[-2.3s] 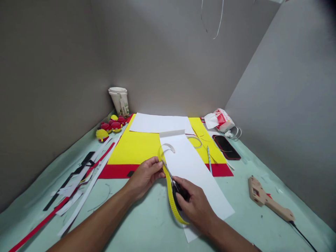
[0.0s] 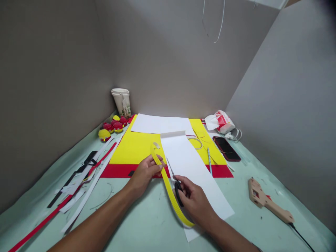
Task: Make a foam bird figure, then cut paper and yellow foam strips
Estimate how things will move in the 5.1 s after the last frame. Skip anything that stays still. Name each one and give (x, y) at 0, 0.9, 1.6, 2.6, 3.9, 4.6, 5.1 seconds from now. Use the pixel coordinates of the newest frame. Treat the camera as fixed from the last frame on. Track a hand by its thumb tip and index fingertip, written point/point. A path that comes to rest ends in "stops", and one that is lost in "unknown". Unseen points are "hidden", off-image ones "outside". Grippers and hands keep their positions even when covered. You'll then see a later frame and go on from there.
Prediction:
yellow corrugated strip: (165, 179) (167, 180) stops
left hand: (166, 166)/(162, 160) (167, 168)/(163, 161) (167, 165)/(162, 159) (164, 163)/(158, 162) (166, 164)/(162, 169) (167, 166)/(165, 168) (167, 167)/(166, 163)
right hand: (176, 191)/(171, 180) (174, 187)/(172, 178) (172, 194)/(173, 176) (176, 183)/(173, 177) (177, 185)/(173, 180) (177, 186)/(173, 179) (175, 191)/(172, 181)

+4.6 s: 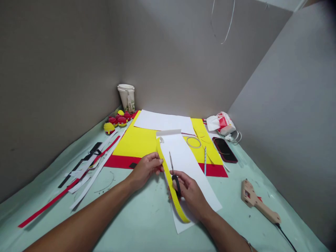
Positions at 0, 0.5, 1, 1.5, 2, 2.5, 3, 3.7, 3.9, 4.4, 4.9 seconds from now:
right hand: (173, 179)/(169, 173) (170, 184)/(168, 175) (170, 190)/(166, 179) (171, 191)/(166, 180) (170, 187)/(168, 178) (173, 178)/(172, 175) (170, 190)/(167, 180) (170, 191)/(167, 180) (170, 190)/(167, 180) (171, 190)/(167, 180) (170, 186)/(168, 178)

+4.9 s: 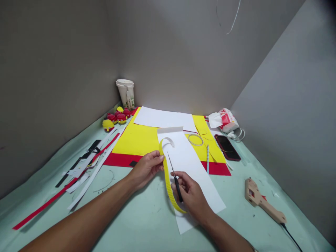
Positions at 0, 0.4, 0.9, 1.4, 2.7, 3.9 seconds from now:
black-handled scissors: (176, 180) (174, 181) (174, 182) (173, 182) (180, 174) (180, 168)
left hand: (166, 157)/(166, 158) (167, 157)/(166, 159) (167, 158)/(167, 159) (167, 158)/(166, 159) (168, 158)/(166, 160) (170, 161)/(174, 164)
right hand: (172, 185)/(170, 177) (173, 188)/(169, 179) (173, 189)/(168, 179) (173, 187)/(168, 178) (175, 178)/(175, 170) (172, 185)/(179, 162)

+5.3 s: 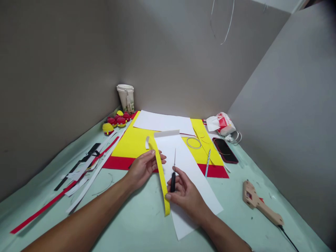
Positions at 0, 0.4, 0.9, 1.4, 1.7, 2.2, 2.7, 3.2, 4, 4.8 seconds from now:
black-handled scissors: (174, 174) (173, 175) (174, 174) (174, 174) (175, 174) (174, 173) (174, 173) (174, 174) (172, 182) (171, 182)
left hand: (156, 153)/(161, 153) (156, 153)/(161, 153) (162, 157)/(164, 154) (159, 154)/(160, 151) (159, 155)/(161, 150) (159, 154)/(161, 150) (160, 156)/(161, 150) (163, 159)/(164, 157) (163, 157)/(160, 163) (164, 158)/(162, 164)
right hand: (167, 197)/(173, 169) (166, 198)/(172, 169) (167, 194)/(173, 168) (168, 195)/(174, 168) (167, 194)/(173, 169) (167, 194)/(172, 169) (167, 195)/(173, 169) (167, 194)/(173, 169) (169, 189)/(167, 177) (170, 192)/(165, 178)

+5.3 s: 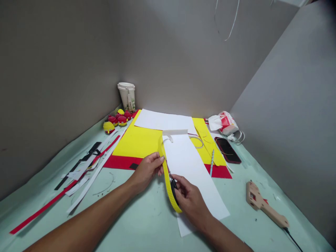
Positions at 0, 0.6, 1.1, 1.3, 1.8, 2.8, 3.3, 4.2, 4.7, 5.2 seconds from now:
black-handled scissors: (173, 183) (173, 182) (174, 183) (174, 183) (174, 182) (175, 181) (171, 188) (170, 190) (175, 178) (178, 191)
yellow corrugated strip: (166, 173) (167, 173) (167, 174) (167, 174) (167, 174) (169, 175) (165, 177) (159, 168) stops
left hand: (167, 157)/(164, 163) (168, 160)/(166, 163) (168, 160)/(166, 164) (168, 160)/(167, 163) (168, 160)/(166, 163) (172, 167)/(168, 168) (168, 161)/(168, 162) (156, 135)/(158, 133) (158, 139)/(160, 135) (154, 137)/(155, 135)
right hand: (172, 191)/(167, 177) (173, 191)/(169, 179) (174, 191)/(169, 179) (174, 191)/(169, 178) (173, 190)/(169, 178) (165, 194)/(171, 175) (162, 205)/(166, 184) (160, 208)/(164, 187) (172, 181)/(170, 175) (171, 206)/(171, 181)

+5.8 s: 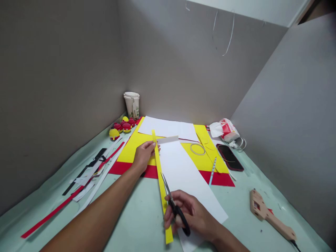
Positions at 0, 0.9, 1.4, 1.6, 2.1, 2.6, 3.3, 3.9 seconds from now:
black-handled scissors: (173, 204) (184, 183) (190, 180) (190, 180) (186, 182) (199, 173) (189, 177) (180, 187)
yellow corrugated strip: (161, 181) (165, 174) (168, 172) (169, 172) (171, 174) (171, 175) (169, 169) (176, 175)
left hand: (156, 143)/(157, 142) (156, 149)/(160, 147) (165, 155)/(165, 151) (168, 159)/(166, 157) (172, 162)/(168, 164) (174, 168)/(171, 164) (172, 164)/(171, 162) (178, 162)/(177, 159)
right hand: (174, 223)/(167, 201) (184, 188)/(178, 179) (189, 186)/(184, 175) (189, 185)/(184, 175) (188, 189)/(180, 178) (197, 175)/(193, 170) (187, 176)/(184, 175) (178, 195)/(175, 186)

